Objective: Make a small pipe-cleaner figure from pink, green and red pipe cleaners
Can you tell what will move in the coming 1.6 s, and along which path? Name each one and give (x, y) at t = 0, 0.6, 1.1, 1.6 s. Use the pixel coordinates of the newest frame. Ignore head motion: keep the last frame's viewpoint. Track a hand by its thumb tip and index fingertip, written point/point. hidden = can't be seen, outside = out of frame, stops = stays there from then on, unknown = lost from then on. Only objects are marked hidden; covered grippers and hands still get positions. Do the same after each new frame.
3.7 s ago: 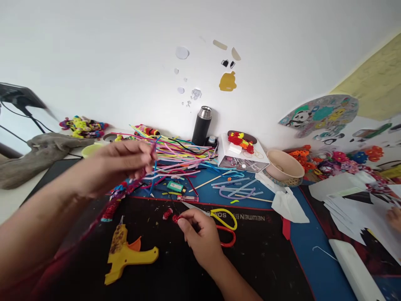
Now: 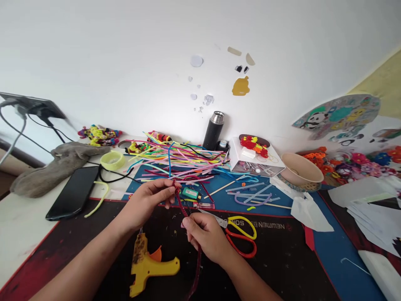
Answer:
long dark red pipe cleaner: (196, 241) (196, 211) (193, 158) (190, 146)
small red pipe-cleaner figure piece: (177, 186) (165, 173) (133, 160) (129, 158)
left hand: (180, 188)/(177, 190) (162, 176)/(166, 172) (133, 158)/(137, 156) (130, 157)/(133, 155)
right hand: (181, 216)/(188, 239) (194, 201)/(190, 220) (202, 169)/(200, 183) (197, 154)/(198, 160)

